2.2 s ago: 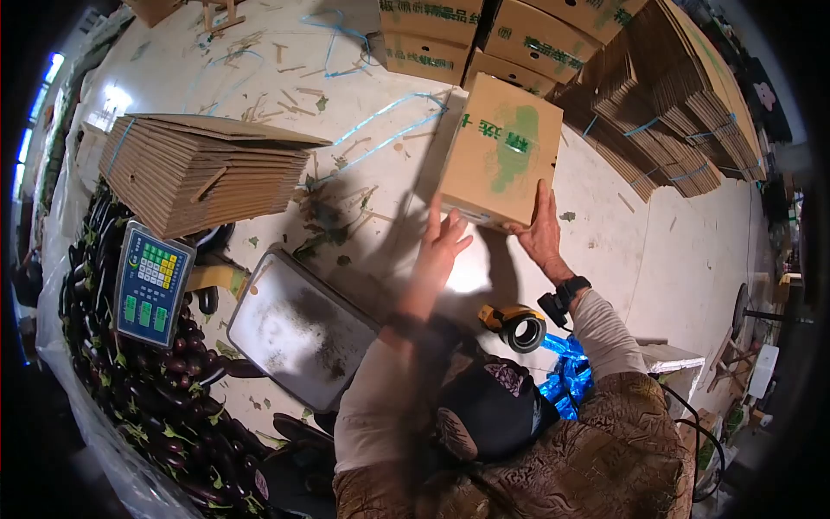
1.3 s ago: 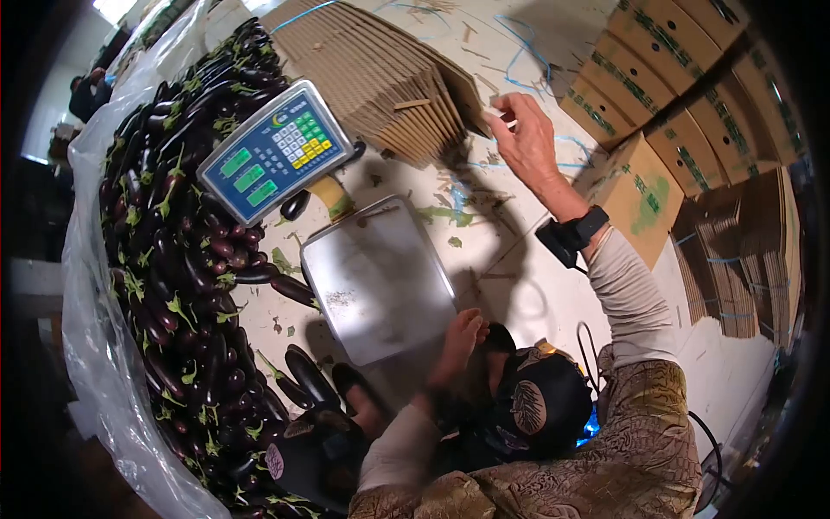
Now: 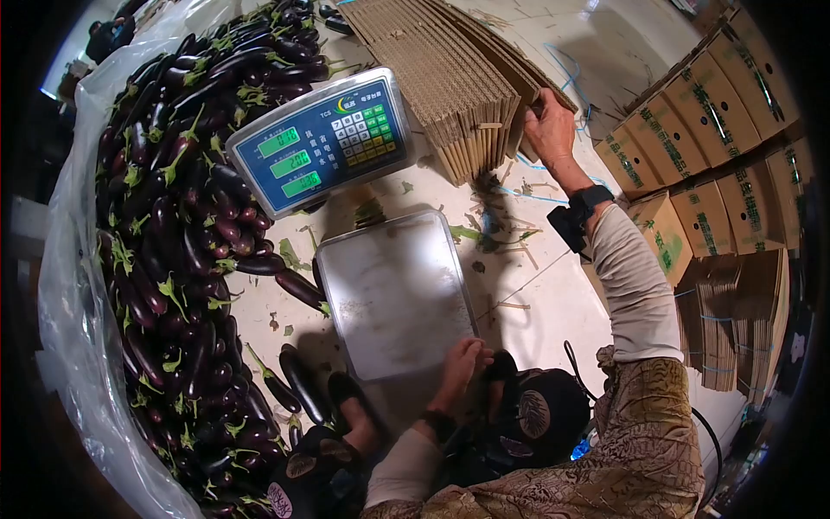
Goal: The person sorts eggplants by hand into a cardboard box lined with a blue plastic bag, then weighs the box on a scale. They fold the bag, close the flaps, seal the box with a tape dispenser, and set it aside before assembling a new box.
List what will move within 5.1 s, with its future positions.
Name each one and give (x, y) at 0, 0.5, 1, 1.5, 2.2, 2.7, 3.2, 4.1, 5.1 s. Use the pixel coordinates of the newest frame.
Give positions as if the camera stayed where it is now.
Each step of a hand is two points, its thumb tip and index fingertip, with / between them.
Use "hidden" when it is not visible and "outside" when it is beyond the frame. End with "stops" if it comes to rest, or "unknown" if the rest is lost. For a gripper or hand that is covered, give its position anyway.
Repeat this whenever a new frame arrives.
foldable empty cardboard box: (503, 75) (548, 181) (554, 215) (640, 370) (444, 473) (425, 458) (420, 472) (402, 453) (406, 393)
left hand: (476, 343)/(483, 343) (478, 347)/(484, 344) (472, 351)/(476, 346) (464, 359)/(470, 348) (305, 417)/(298, 365) (303, 366)/(239, 277) (266, 451)/(249, 425) (317, 428)/(324, 413) (301, 393)/(275, 346)
right hand: (526, 107)/(533, 92) (596, 256)/(603, 243) (570, 231)/(583, 218) (689, 456)/(698, 408) outside/(503, 499) outside/(467, 470) (482, 465)/(505, 446) (508, 493)/(511, 481) (423, 458)/(396, 463)

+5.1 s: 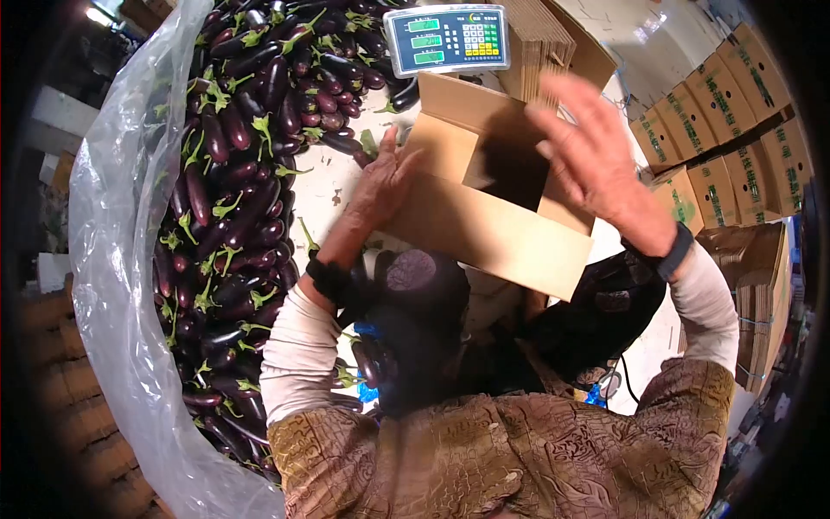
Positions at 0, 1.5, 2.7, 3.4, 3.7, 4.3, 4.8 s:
foldable empty cardboard box: (493, 195) (489, 186) (508, 199) (509, 197) (505, 193) (485, 190) (448, 188)
yellow tape dispenser: hidden hidden (626, 314) (575, 327) (593, 277) (653, 138) (481, 147)
left hand: (417, 161)/(402, 128) (428, 131)/(405, 106) (453, 142)/(450, 108) (456, 137)/(451, 112) (456, 138)/(449, 110) (452, 141)/(444, 111) (333, 108)/(376, 98)
right hand: (544, 147)/(541, 111) (541, 193)/(559, 128) (557, 203)/(557, 137) (585, 331)/(589, 318) (591, 300)/(602, 287) (649, 182)/(651, 129) (509, 189)/(516, 134)

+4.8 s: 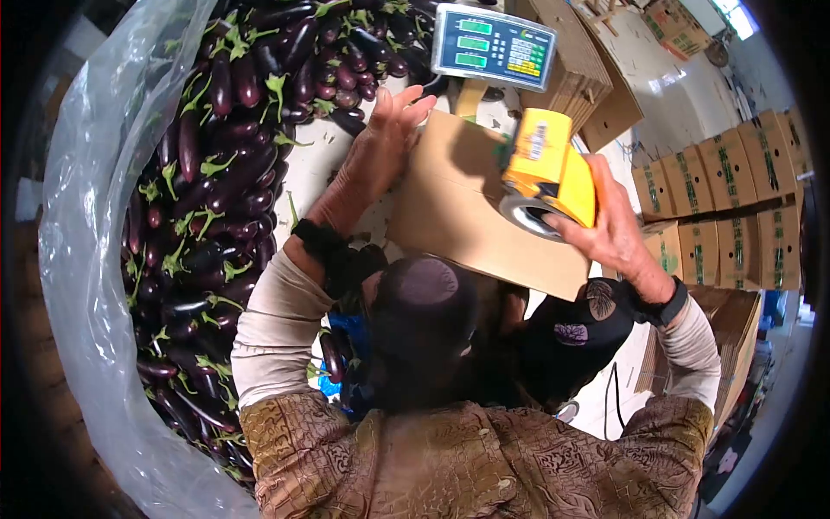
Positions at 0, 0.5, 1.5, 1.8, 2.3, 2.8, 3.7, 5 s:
foldable empty cardboard box: (480, 201) (463, 195) (474, 206) (474, 206) (474, 206) (474, 206) (437, 199) (477, 203)
yellow tape dispenser: (547, 175) (541, 172) (481, 151) (602, 215) (550, 171) (500, 164) (486, 171) (502, 173)
left hand: (384, 85)/(421, 87) (400, 77)/(432, 71) (449, 136)/(449, 140) (445, 135)/(445, 145) (414, 118)/(428, 123) (329, 140)/(334, 146) (409, 171)/(402, 173) (445, 140)/(447, 118)
right hand: (551, 220)/(568, 167) (548, 217)/(568, 165) (515, 202)/(533, 150) (603, 269)/(628, 205) (559, 225)/(585, 158) (520, 210)/(541, 148) (507, 206)/(520, 155) (543, 207)/(546, 163)

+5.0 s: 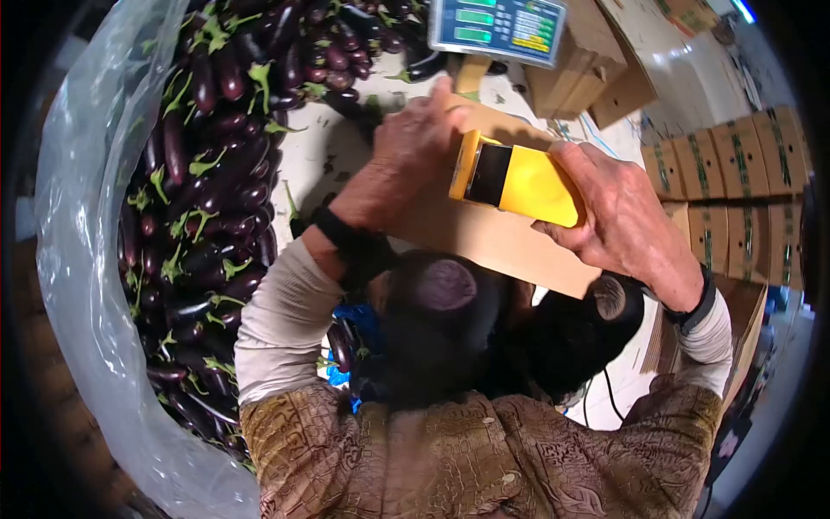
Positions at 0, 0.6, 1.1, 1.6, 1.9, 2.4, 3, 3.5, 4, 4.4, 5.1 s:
foldable empty cardboard box: (486, 208) (541, 206) (541, 206) (539, 206) (532, 203) (528, 203) (517, 203) (517, 201) (513, 190) (495, 193) (572, 212)
yellow tape dispenser: (516, 179) (644, 246) (648, 254) (616, 247) (610, 261) (599, 234) (563, 241) (572, 295) stops
left hand: (447, 127)/(448, 101) (458, 113)/(444, 78) (458, 109)/(446, 78) (463, 109)/(445, 77) (462, 107)/(443, 79) (466, 107)/(449, 79) (456, 109)/(447, 80) (486, 109)/(457, 83) (448, 100)/(412, 71) (430, 105)/(425, 118) (405, 160)/(394, 138)
right hand: (560, 213)/(565, 164) (641, 274)/(657, 238) (644, 282)/(659, 244) (610, 271)/(625, 239) (604, 275)/(617, 254) (598, 246)/(598, 224) (564, 251)/(566, 234) (598, 245)/(592, 238) (577, 171)/(565, 157) (582, 173)/(550, 173) (680, 196)/(675, 172)

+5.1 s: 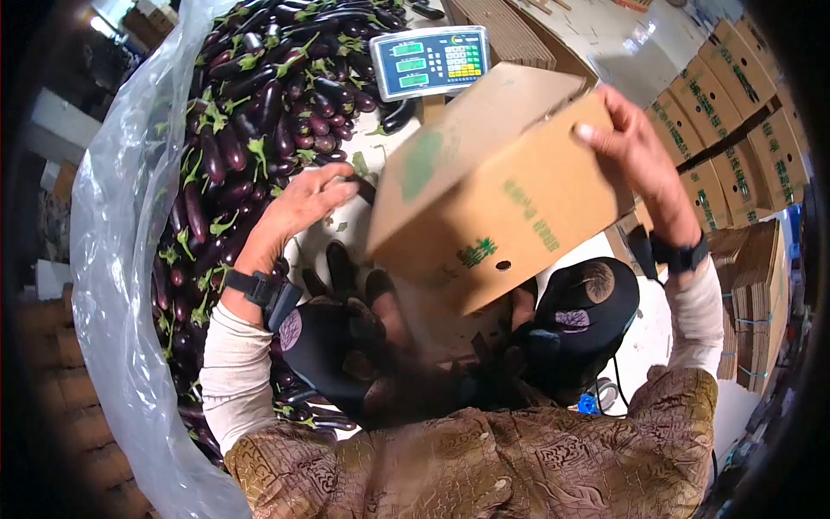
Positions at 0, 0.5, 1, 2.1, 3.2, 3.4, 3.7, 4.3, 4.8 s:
foldable empty cardboard box: (490, 192) (477, 223) (427, 241) (469, 217) (471, 236) (467, 240) (477, 251) (481, 226) (495, 208)
left hand: (352, 186)/(350, 176) (315, 244)/(326, 214) (358, 344)/(358, 339) (426, 222)/(419, 196) (443, 238)/(439, 235) (432, 237)/(428, 237) (355, 326)/(351, 323) (376, 409)/(367, 410) (360, 409)/(354, 410)
right hand: (574, 137)/(568, 121) (470, 328)/(461, 313) unknown

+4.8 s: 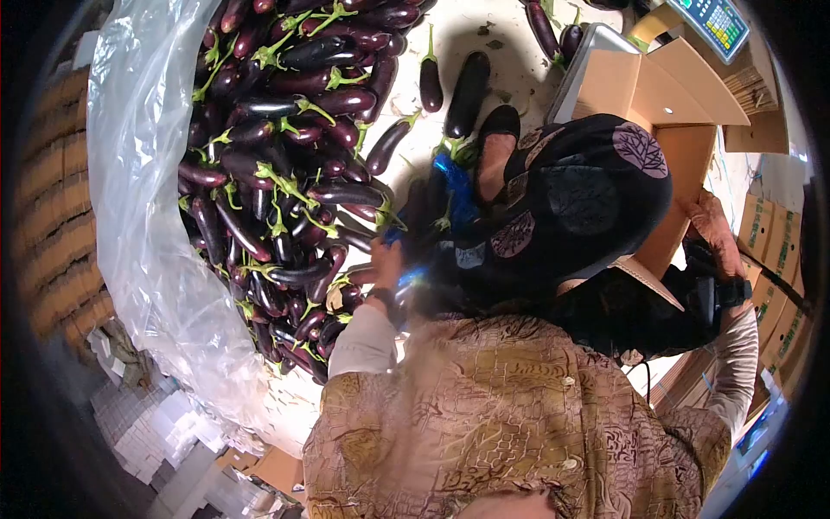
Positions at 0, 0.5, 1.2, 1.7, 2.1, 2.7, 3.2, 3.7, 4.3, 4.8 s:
foldable empty cardboard box: (668, 149) (671, 139) (654, 109) stops
blue plastic bag: (392, 236) (388, 217) (652, 114) (651, 120) (636, 113) (604, 107) (604, 104) (615, 101) (668, 151) (754, 198)
purple eggplant: hidden hidden (438, 163) (435, 137) (416, 92) (416, 92) (416, 92) (416, 92) (416, 92) hidden
purple eggplant: hidden hidden hidden hidden (354, 269) (354, 269) (354, 269) (381, 255) (388, 287) hidden
left hand: (394, 241)/(386, 238) (375, 221)/(372, 224) (420, 176)/(427, 159) (420, 200)/(405, 183) (346, 201)/(343, 198) (408, 295)/(380, 281) (405, 298)/(395, 278) (379, 270)/(364, 253) (347, 186)/(348, 164) (744, 238)/(765, 184)
right hand: (682, 199)/(687, 199) (693, 190)/(703, 187) (764, 105)/(746, 71) (741, 179)/(735, 174) (720, 175)/(715, 166) (674, 203)/(659, 174) (675, 198)/(661, 175) (700, 165)/(690, 163) (739, 175)/(720, 172) unknown

